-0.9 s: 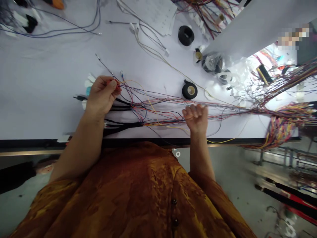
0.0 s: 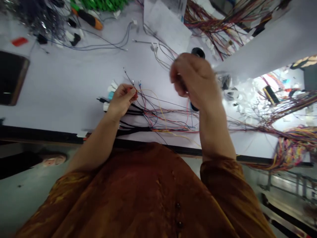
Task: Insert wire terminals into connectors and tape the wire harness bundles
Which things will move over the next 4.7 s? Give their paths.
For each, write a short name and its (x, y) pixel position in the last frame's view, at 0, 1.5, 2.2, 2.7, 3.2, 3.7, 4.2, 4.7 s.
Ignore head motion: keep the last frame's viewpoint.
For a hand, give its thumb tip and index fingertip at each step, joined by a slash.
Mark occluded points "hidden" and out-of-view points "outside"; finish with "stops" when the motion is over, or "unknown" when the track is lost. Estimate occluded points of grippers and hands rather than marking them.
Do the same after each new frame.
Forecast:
multicolored wire harness with red connector: (161, 118) (157, 117) (155, 118) (155, 118) (155, 118) stops
left hand: (137, 89)/(132, 89) (132, 85)/(136, 87) (140, 91)/(141, 91) (133, 85)/(138, 89) (132, 84)/(138, 91) (132, 85)/(139, 91) (134, 87)/(141, 91) (120, 81)/(128, 84)
right hand: (173, 58)/(174, 79) (144, 97)/(145, 100) (142, 95)/(143, 100) (147, 97)/(147, 103) (143, 94)/(143, 98) (144, 99)/(145, 103) (140, 96)/(140, 101) (143, 103)/(142, 105)

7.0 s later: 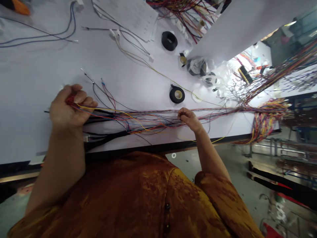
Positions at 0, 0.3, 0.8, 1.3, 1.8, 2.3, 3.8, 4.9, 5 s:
multicolored wire harness with red connector: (141, 119) (141, 119) (141, 118) (141, 120) (124, 118) (117, 117) (130, 120) stops
left hand: (68, 86)/(77, 88) (68, 86)/(78, 88) (71, 87)/(81, 89) (67, 86)/(81, 88) (73, 85)/(76, 87) (58, 78)/(73, 79) (58, 80)/(73, 93) (82, 89)/(100, 98) (81, 89)/(98, 98)
right hand: (182, 118)/(179, 116) (178, 115)/(176, 114) (185, 109)/(185, 111) (250, 104)/(247, 113) (46, 66)/(51, 69) (89, 89)/(94, 96) (146, 108)/(147, 112) (128, 117)/(126, 114) (126, 115)/(126, 117)

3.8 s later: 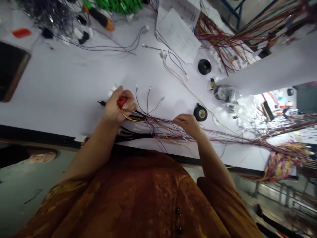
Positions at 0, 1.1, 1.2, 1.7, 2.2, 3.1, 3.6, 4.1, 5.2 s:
multicolored wire harness with red connector: (161, 127) (159, 126) (159, 127) (159, 128) (159, 126) (157, 125) (155, 123) (155, 124) (163, 124)
left hand: (121, 83)/(130, 95) (138, 94)/(144, 103) (138, 94)/(143, 102) (138, 93)/(142, 102) (136, 91)/(140, 101) (118, 79)/(126, 85) (118, 80)/(127, 85) (122, 84)/(131, 86) (129, 88)/(129, 91)
right hand: (175, 120)/(174, 123) (157, 123)/(154, 119) (156, 120)/(154, 122) (155, 120)/(157, 126) (171, 115)/(173, 121) (138, 85)/(139, 91) (137, 94)/(139, 99) (136, 93)/(139, 100) (128, 101)/(127, 98)

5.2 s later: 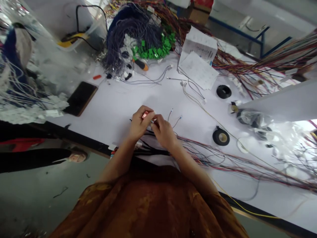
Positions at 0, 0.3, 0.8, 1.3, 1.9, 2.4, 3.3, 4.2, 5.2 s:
multicolored wire harness with red connector: (179, 144) (178, 148) (166, 143) (173, 147) (180, 143) (171, 139) (173, 143) (176, 141) (186, 142)
black tape roll with tan core: (221, 137) (221, 137) (221, 137) (221, 137) (214, 134) (166, 117) hidden (173, 119) (179, 118)
left hand: (154, 112)/(153, 114) (148, 116)/(146, 119) (143, 119)/(140, 113) (145, 123)/(140, 118) (146, 120)/(138, 115) (148, 116)/(141, 108) (156, 122)/(145, 111) (162, 120)/(160, 117) (172, 128)/(169, 129)
right hand: (151, 122)/(151, 119) (153, 127)/(151, 128) (160, 133)/(158, 132) (164, 138)/(159, 138) (218, 136)/(223, 133) (167, 110)/(164, 108) unknown

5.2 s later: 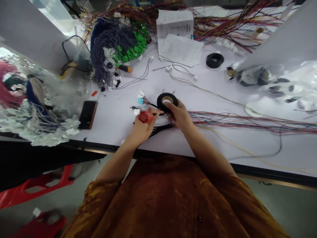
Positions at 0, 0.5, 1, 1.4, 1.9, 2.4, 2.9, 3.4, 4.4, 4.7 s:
multicolored wire harness with red connector: (176, 120) (179, 117) (180, 126) (185, 128) (182, 126) (178, 124) (178, 122) (181, 128) (181, 128) (173, 126)
black tape roll with tan core: (167, 102) (165, 119) (169, 134) (167, 111) (174, 110) (184, 106) (192, 102) stops
left hand: (156, 111)/(157, 114) (161, 103)/(162, 106) (169, 122)/(169, 125) (174, 126)/(176, 128) (167, 114)/(166, 113) (165, 113)/(163, 113) (162, 112)/(158, 114) (148, 113)/(148, 120) (150, 104)/(148, 97) (151, 103)/(150, 98)
right hand: (167, 103)/(170, 101) (171, 123)/(173, 113) (166, 126)/(167, 125) (174, 118)/(171, 116) (173, 117)/(171, 104) (166, 119)/(165, 122) (180, 96)/(186, 93) (163, 122)/(164, 125) (152, 113)/(152, 113) (176, 80)/(176, 79)

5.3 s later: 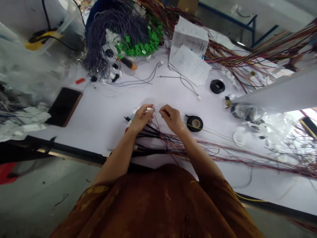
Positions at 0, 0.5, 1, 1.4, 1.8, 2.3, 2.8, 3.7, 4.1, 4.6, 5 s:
white connector with long pale wires: (178, 121) (175, 121) (175, 121) (178, 126) (175, 129) (176, 130) (179, 131) (160, 116) (165, 123) (161, 123) (161, 124)
left hand: (155, 110)/(154, 107) (152, 106)/(151, 107) (150, 105)/(151, 104) (149, 106)/(152, 108) (150, 106)/(153, 110) (154, 108)/(155, 112) (156, 109)/(156, 114) (155, 110)/(155, 112) (156, 109)/(156, 112) (155, 108)/(153, 114) (157, 109)/(153, 116)
right hand: (161, 111)/(161, 114) (158, 120)/(157, 122) (159, 129)/(158, 130) (159, 117)/(161, 119) (159, 115)/(159, 117) (160, 115)/(159, 119) (158, 117)/(157, 120) (162, 117)/(163, 120) (164, 114)/(163, 113) (161, 118)/(160, 121) (161, 117)/(161, 122)

